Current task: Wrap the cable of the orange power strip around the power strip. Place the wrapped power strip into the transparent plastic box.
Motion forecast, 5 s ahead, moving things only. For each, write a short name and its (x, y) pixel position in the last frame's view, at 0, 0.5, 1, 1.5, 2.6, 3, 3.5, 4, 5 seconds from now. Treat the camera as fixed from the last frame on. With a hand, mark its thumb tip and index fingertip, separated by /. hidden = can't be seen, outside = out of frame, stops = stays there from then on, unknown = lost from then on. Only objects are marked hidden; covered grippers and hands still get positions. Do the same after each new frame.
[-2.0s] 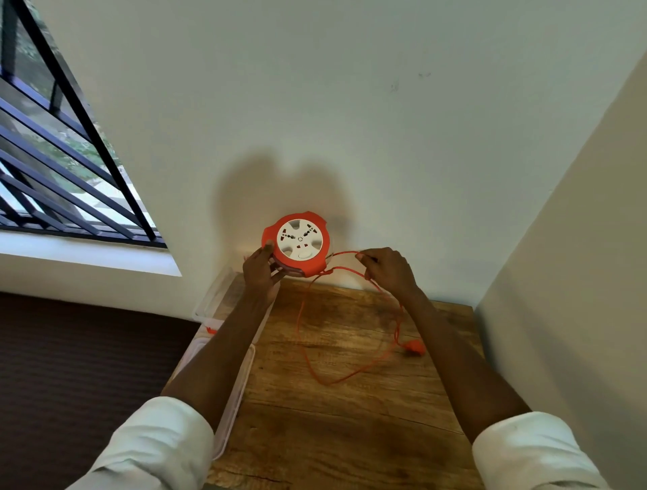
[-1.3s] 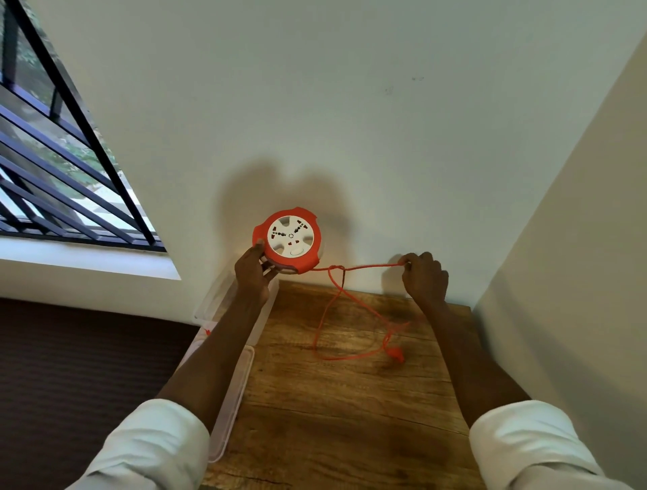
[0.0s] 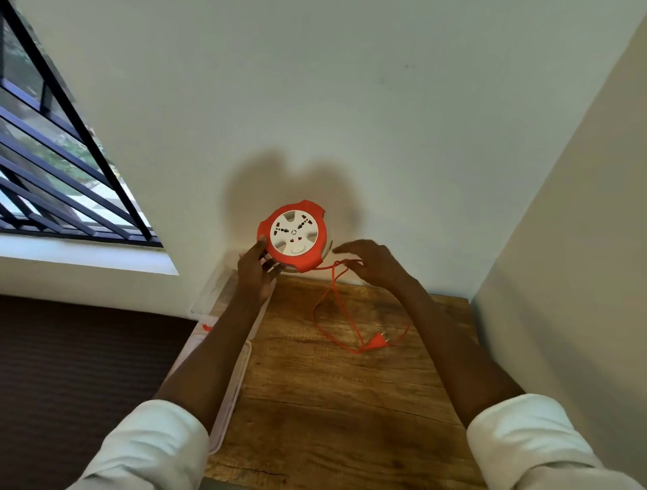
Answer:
orange and white round power strip: (293, 235) (280, 242) (290, 264) (278, 271) (276, 349) (299, 332) (309, 329) stops
orange cable with plug: (351, 311) (345, 306) (353, 337) (341, 350) (347, 381) (377, 381) (385, 404) (381, 425) (382, 423)
left hand: (267, 239)/(271, 239) (256, 246)/(259, 246) (269, 269)/(271, 270) (255, 274)/(256, 272) (251, 353)/(255, 352) (279, 333)/(279, 332) (293, 328)/(292, 328) (334, 355)/(344, 360) (389, 395)/(398, 403)
right hand: (345, 262)/(337, 253) (353, 259)/(357, 258) (361, 315)/(354, 311) (353, 354)/(348, 352) (380, 342)/(386, 340) (417, 353)/(419, 355) (435, 385)/(433, 395) (435, 414)/(427, 418) (433, 409)/(420, 421)

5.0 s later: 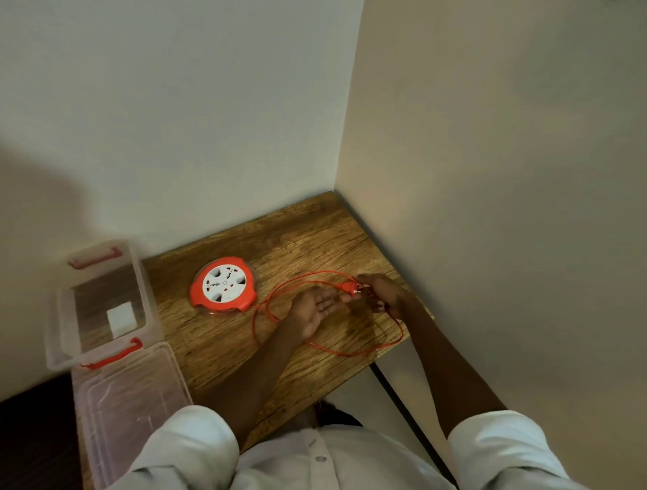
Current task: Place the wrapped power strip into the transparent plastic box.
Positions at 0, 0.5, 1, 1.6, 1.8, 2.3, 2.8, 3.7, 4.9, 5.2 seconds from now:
orange cable with plug: (329, 311) (326, 312) (312, 314) (306, 314) (307, 313) (304, 322) (297, 329) (301, 336) (309, 330) (305, 332)
left hand: (323, 289)/(330, 291) (323, 293)/(325, 295) (288, 295)/(292, 295) (241, 324)/(245, 324) (253, 327)/(245, 325) (248, 340)/(244, 337) (231, 366)/(222, 368) (252, 341)/(251, 339) (286, 326)/(286, 327) (283, 329)/(285, 326)
right hand: (357, 276)/(353, 290) (359, 279)/(355, 279) (298, 305)/(295, 304) (306, 294)/(298, 296) (312, 290)/(303, 288) (294, 303)/(283, 311) (295, 315)/(293, 301) (295, 344)/(300, 340) (295, 318)/(298, 316) (288, 321)/(288, 323)

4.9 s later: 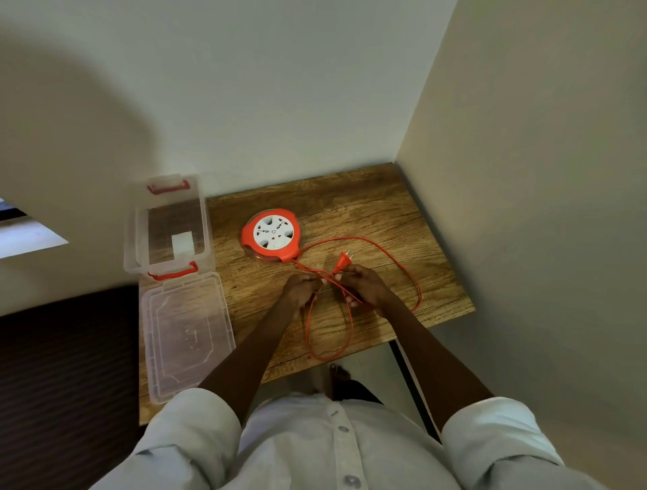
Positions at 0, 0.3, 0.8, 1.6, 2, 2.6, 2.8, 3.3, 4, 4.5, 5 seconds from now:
orange cable with plug: (347, 291) (343, 291) (347, 283) (334, 287) (325, 294) (316, 299) (315, 300) (316, 295) (323, 301) (309, 288) (309, 288)
left hand: (325, 282)/(325, 283) (323, 284)/(325, 282) (316, 281)/(316, 288) (273, 264)/(295, 272) (292, 282)/(297, 290) (271, 284)/(274, 291) (271, 283)/(274, 287) (278, 291)/(282, 296) (254, 289)/(262, 299) (250, 302)/(258, 302) (247, 286)/(254, 288)
right hand: (336, 276)/(338, 275) (330, 276)/(329, 279) (340, 257)/(340, 261) (311, 260)/(305, 263) (299, 282)/(299, 292) (311, 301)/(322, 303) (310, 307)/(313, 305) (327, 271)/(332, 274) (307, 239)/(301, 234) (290, 229)/(291, 223) (288, 236)/(289, 230)

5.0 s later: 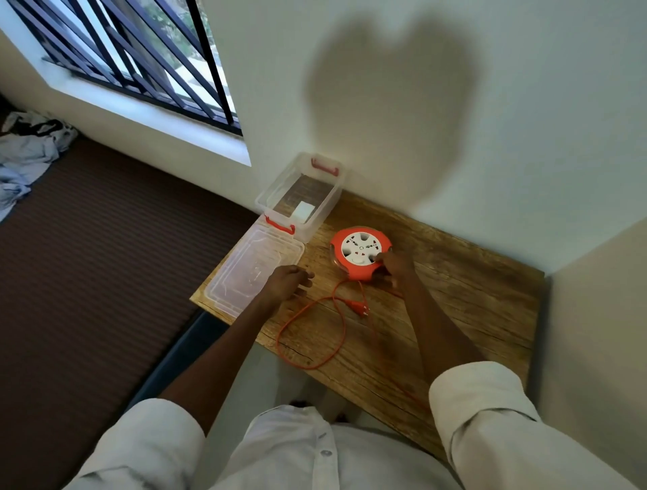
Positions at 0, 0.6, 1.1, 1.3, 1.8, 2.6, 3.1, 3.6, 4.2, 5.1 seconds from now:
orange and white round power strip: (361, 251) (424, 196) (458, 194) (457, 194) (410, 222) (426, 182) (408, 210) (415, 227) (458, 207) (432, 222)
left hand: (307, 271)/(312, 277) (380, 215)/(379, 234) (417, 196)/(407, 191) (417, 191)/(417, 181) (405, 185)/(417, 182) (401, 176)/(404, 173) (401, 181)/(399, 186) (411, 200)/(409, 203) (439, 202)/(433, 192) (426, 195)/(425, 196)
right hand: (370, 260)/(377, 257) (418, 214)/(439, 213) (444, 214)/(483, 219) (443, 218)/(472, 224) (439, 203)/(451, 194) (439, 201)/(459, 177) (431, 238)/(398, 207) (425, 243)/(401, 215) (461, 189)/(483, 211) (449, 255)/(422, 219)

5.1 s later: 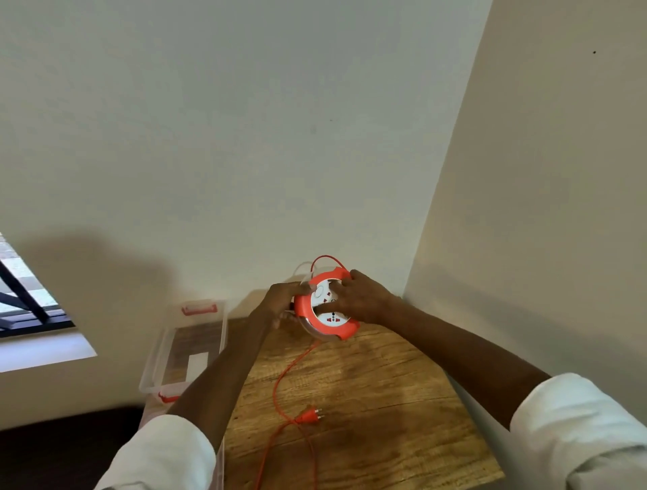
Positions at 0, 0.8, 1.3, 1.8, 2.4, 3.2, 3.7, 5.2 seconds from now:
orange and white round power strip: (329, 304) (342, 286) (323, 292) (330, 292) (335, 293) (329, 298) (336, 290) (339, 303)
orange cable with plug: (290, 411) (290, 411) (290, 411) (290, 411) (290, 411) (290, 411) (290, 411) (323, 256)
left hand: (316, 287)/(313, 289) (331, 293)/(328, 287) (309, 281)/(305, 281) (316, 283)/(315, 283) (321, 299)/(317, 294) (314, 290)/(311, 290) (324, 296)/(318, 290) (329, 312)/(324, 304)
right hand: (353, 320)/(321, 305) (341, 275)/(347, 288) (337, 309)/(321, 289) (332, 309)/(319, 282) (337, 289)/(339, 298) (331, 313)/(317, 288) (333, 281)/(340, 293) (332, 291)/(346, 300)

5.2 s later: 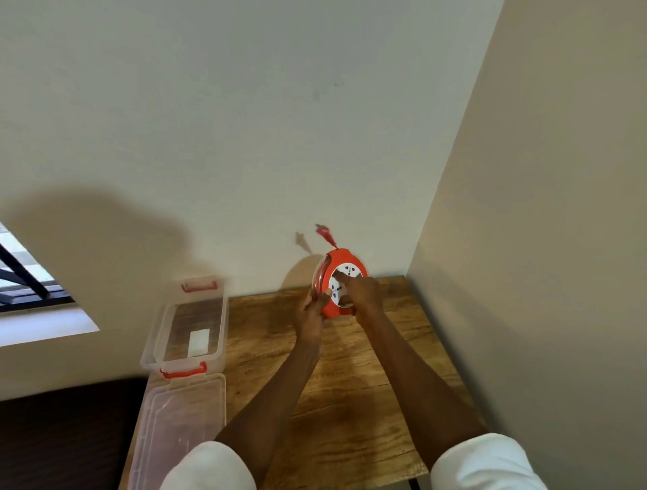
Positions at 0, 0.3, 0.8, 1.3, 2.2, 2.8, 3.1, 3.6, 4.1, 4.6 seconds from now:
orange and white round power strip: (342, 283) (341, 281) (316, 300) (291, 326) (282, 338) (312, 282) (338, 295) (347, 319) (340, 320) (338, 323)
orange cable with plug: (326, 234) (338, 236) (311, 252) (280, 274) (300, 271) (385, 216) (396, 234) (358, 278) (344, 285) (345, 285)
transparent plastic box: (188, 329) (188, 329) (188, 329) (188, 329) (200, 323) (292, 308) (337, 320) stops
left hand: (331, 292)/(326, 284) (329, 287)/(324, 279) (293, 300)/(294, 297) (267, 321)/(269, 318) (198, 351)/(169, 366) (265, 326)/(252, 323) (297, 324)/(291, 318) (304, 316)/(297, 314) (297, 316)/(293, 315) (294, 314)/(288, 315)
right hand: (334, 271)/(349, 280) (338, 269)/(344, 285) (341, 275)/(346, 270) (300, 295)/(294, 284) (286, 313)/(284, 311) (325, 263)/(322, 252) (338, 279)/(336, 261) (336, 305)/(322, 293) (331, 301)/(313, 302) (345, 307)/(329, 296)

